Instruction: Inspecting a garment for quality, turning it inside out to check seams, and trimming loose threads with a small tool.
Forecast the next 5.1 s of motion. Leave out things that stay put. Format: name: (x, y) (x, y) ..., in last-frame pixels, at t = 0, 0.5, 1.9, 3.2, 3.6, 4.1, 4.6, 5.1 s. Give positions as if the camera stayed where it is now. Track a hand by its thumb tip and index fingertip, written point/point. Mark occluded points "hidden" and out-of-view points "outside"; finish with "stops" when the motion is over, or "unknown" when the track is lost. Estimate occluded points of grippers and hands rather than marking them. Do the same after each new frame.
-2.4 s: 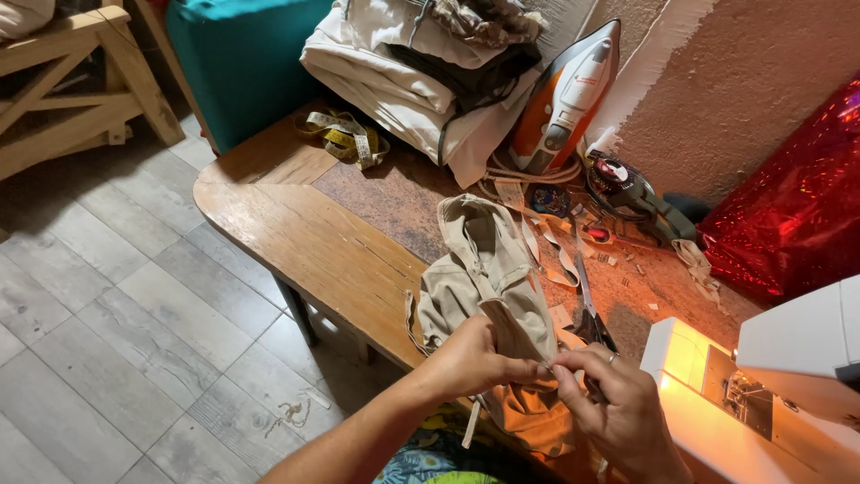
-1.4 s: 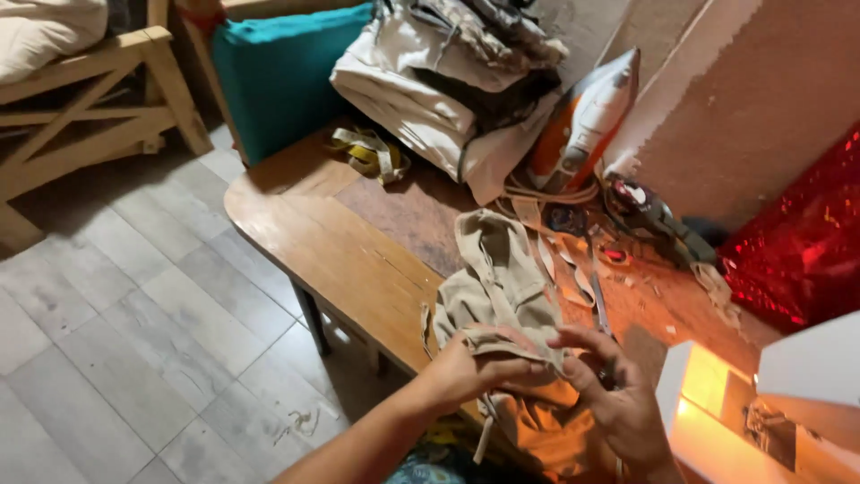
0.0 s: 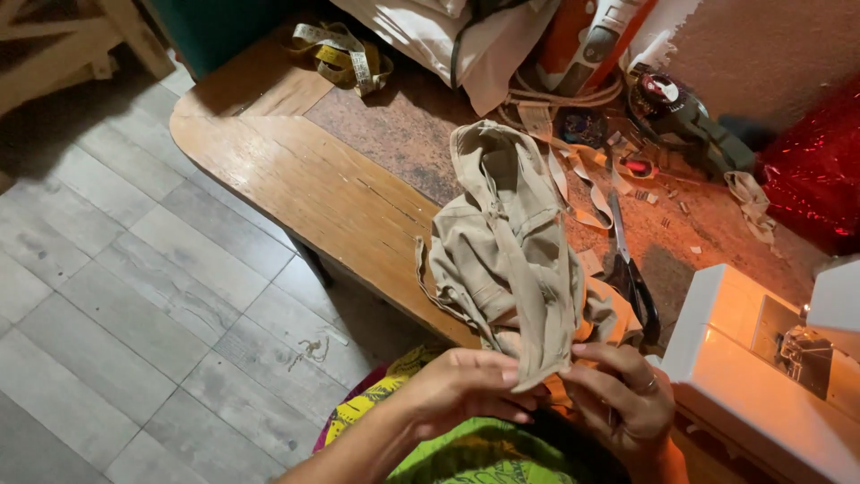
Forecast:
beige garment: (527, 263) (521, 265) (507, 264) stops
small dark thread snips: hidden (609, 400) (566, 380) (573, 387) (575, 393) (561, 398) (563, 382) (566, 363)
left hand: (514, 380)/(529, 374) (531, 401)/(522, 387) (503, 354)/(505, 363) (521, 353)/(522, 364) (512, 352)/(519, 363) (512, 355)/(519, 365) (499, 337)/(503, 348) (497, 336)/(500, 344)
right hand: (570, 382)/(564, 368) (565, 377)/(573, 365) (523, 363)/(515, 330) (534, 362)/(532, 348) (537, 373)/(533, 355) (531, 382)/(528, 374) (520, 383)/(514, 371) (519, 346)/(523, 320)

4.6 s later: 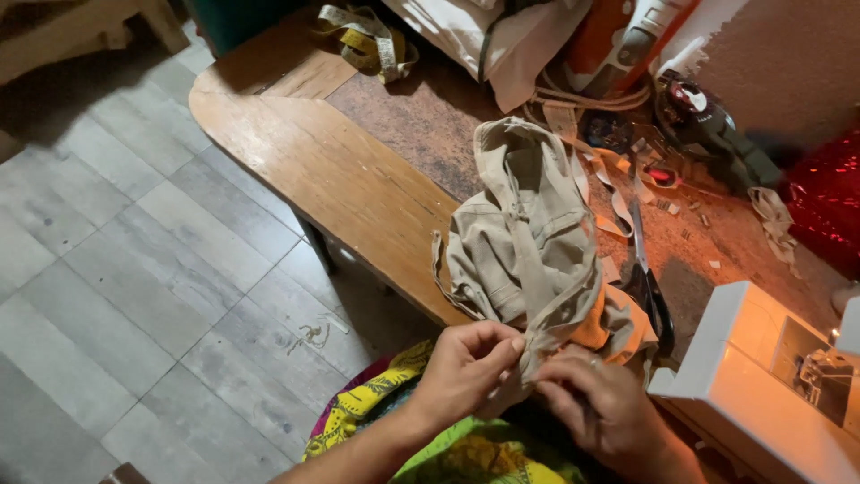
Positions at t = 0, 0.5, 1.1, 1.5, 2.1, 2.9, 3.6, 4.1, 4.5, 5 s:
small dark thread snips: (586, 390) (592, 372) (576, 378) (567, 382) stops
left hand: (520, 340)/(523, 352) (518, 339)/(520, 347) (537, 363)/(536, 361) (545, 364)/(543, 366) stops
right hand: (541, 388)/(534, 375) (544, 351)/(549, 325) (573, 390)/(552, 370) (549, 387)/(559, 420) stops

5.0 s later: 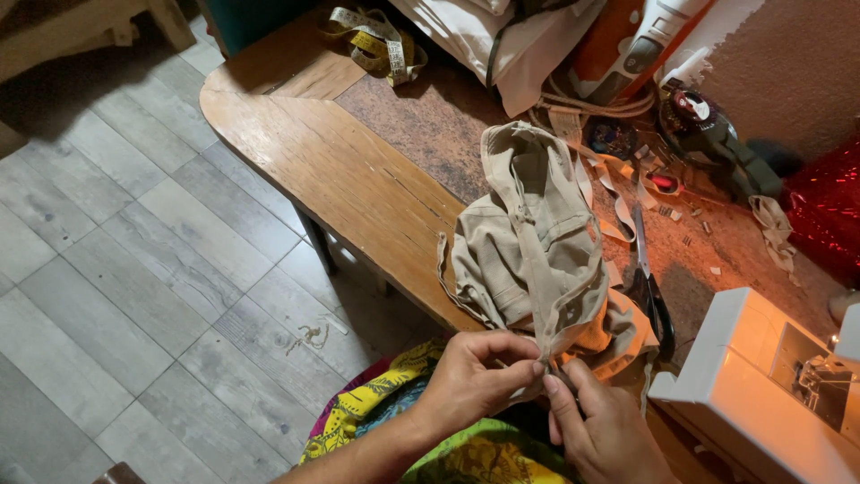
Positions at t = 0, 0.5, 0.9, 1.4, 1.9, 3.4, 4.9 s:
small dark thread snips: (564, 380) (599, 374) (612, 398) (590, 396) (595, 396) (570, 380) (585, 361)
left hand: (542, 365)/(539, 365) (543, 368)/(538, 371) (549, 368)/(544, 371) (541, 367)/(541, 364) (545, 369)/(543, 371) (531, 326)/(530, 334) (533, 327)/(529, 329)
right hand: (548, 381)/(556, 414) (573, 364)/(571, 410) (556, 375)/(558, 366) (547, 372)/(541, 355) (562, 386)/(558, 380) (551, 361)/(541, 355) (544, 341)/(542, 338)

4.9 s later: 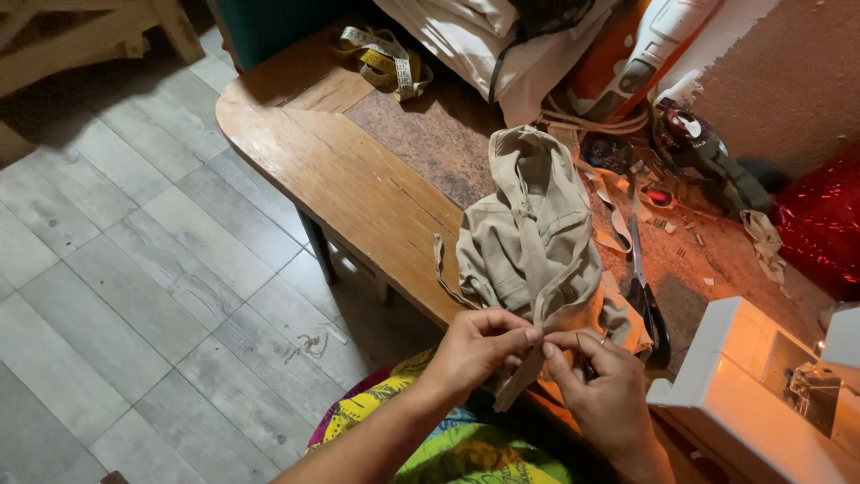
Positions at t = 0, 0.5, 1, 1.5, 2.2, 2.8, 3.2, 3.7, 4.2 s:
small dark thread snips: (586, 367) (639, 370) (571, 349) (589, 348) (610, 358) (611, 381) (601, 386) (628, 400) (614, 406)
left hand: (536, 333)/(532, 336) (528, 327)/(529, 333) (530, 326)/(532, 332) (534, 342)/(527, 310) (531, 344)/(499, 359) (539, 365)/(538, 358) (543, 369)/(540, 362) (558, 377)/(552, 370) (565, 384)/(570, 373)
right hand: (547, 348)/(544, 345) (590, 357)/(594, 333) (541, 346)/(534, 316) (553, 338)/(552, 350) (579, 342)/(569, 328) (567, 368)/(564, 348) (566, 368)/(557, 353) (570, 390)/(592, 372) (588, 392)/(576, 380)

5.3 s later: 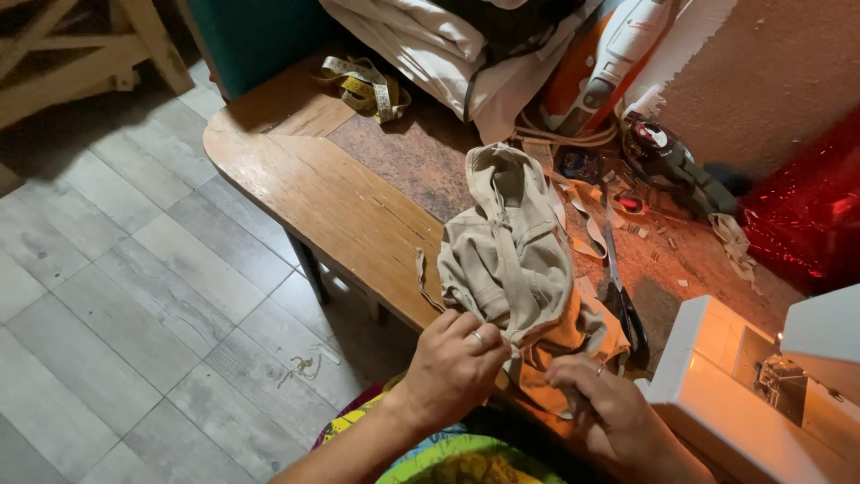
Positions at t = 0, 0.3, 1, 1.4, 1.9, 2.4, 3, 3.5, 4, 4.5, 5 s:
small dark thread snips: (577, 382) (574, 377) (580, 351) (584, 340) (586, 335) (554, 348) (556, 375) (559, 362) (562, 349) (565, 336) (566, 362)
left hand: (509, 337)/(496, 353) (529, 371)/(525, 369) (531, 362)/(530, 360) (520, 357)/(523, 351) (543, 387)/(536, 353) (502, 321)/(493, 338) (533, 341)/(518, 340) (504, 342)/(504, 324) (476, 325)/(482, 330) (480, 304)/(486, 322) (507, 339)/(502, 322)
right hand: (575, 393)/(548, 382) (542, 372)/(531, 377) (555, 356)/(543, 357) (561, 343)/(546, 349) (559, 339)/(548, 342) (526, 352)/(522, 361) (531, 351)/(536, 376) (515, 380)/(523, 337) (507, 344)/(508, 346) (529, 325)/(523, 333) (518, 350)/(523, 327)

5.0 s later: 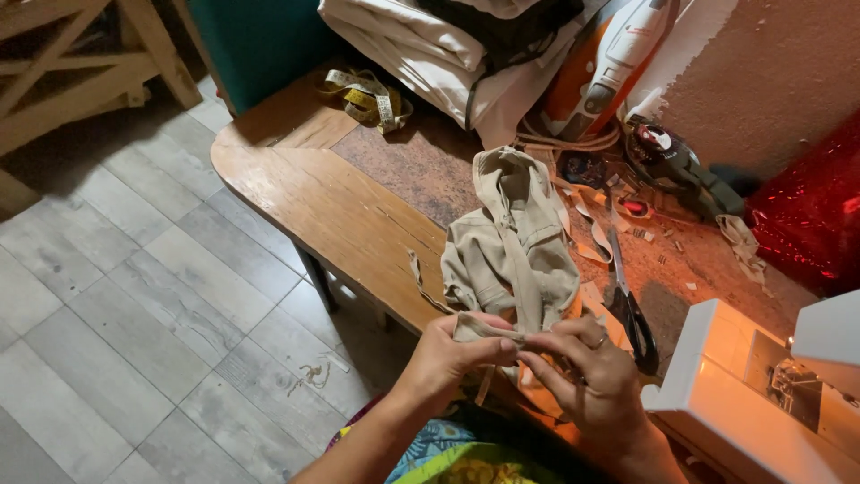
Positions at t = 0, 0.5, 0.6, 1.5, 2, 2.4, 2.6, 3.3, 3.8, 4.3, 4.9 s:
small dark thread snips: (572, 370) (574, 368) (582, 374) (587, 400) (607, 372) (592, 372) (585, 372) (562, 372) (572, 389) (576, 423) (574, 437)
left hand: (512, 347)/(507, 330) (514, 349)/(508, 342) (511, 348)/(508, 339) (526, 364)/(522, 363) (528, 384)/(529, 379) (536, 369)/(524, 388) (523, 349)/(500, 377) (481, 326)/(488, 330) (519, 372)/(513, 365) (532, 411)/(516, 406) (537, 415)/(521, 417)
right hand: (524, 358)/(528, 335) (529, 354)/(529, 344) (541, 363)/(540, 354) (556, 379)/(534, 376) (572, 366)/(555, 373) (554, 374)/(537, 372) (582, 384)/(567, 379) (517, 361)/(523, 368) (528, 380)/(528, 354) (539, 411)/(531, 384) (545, 416)/(534, 383)

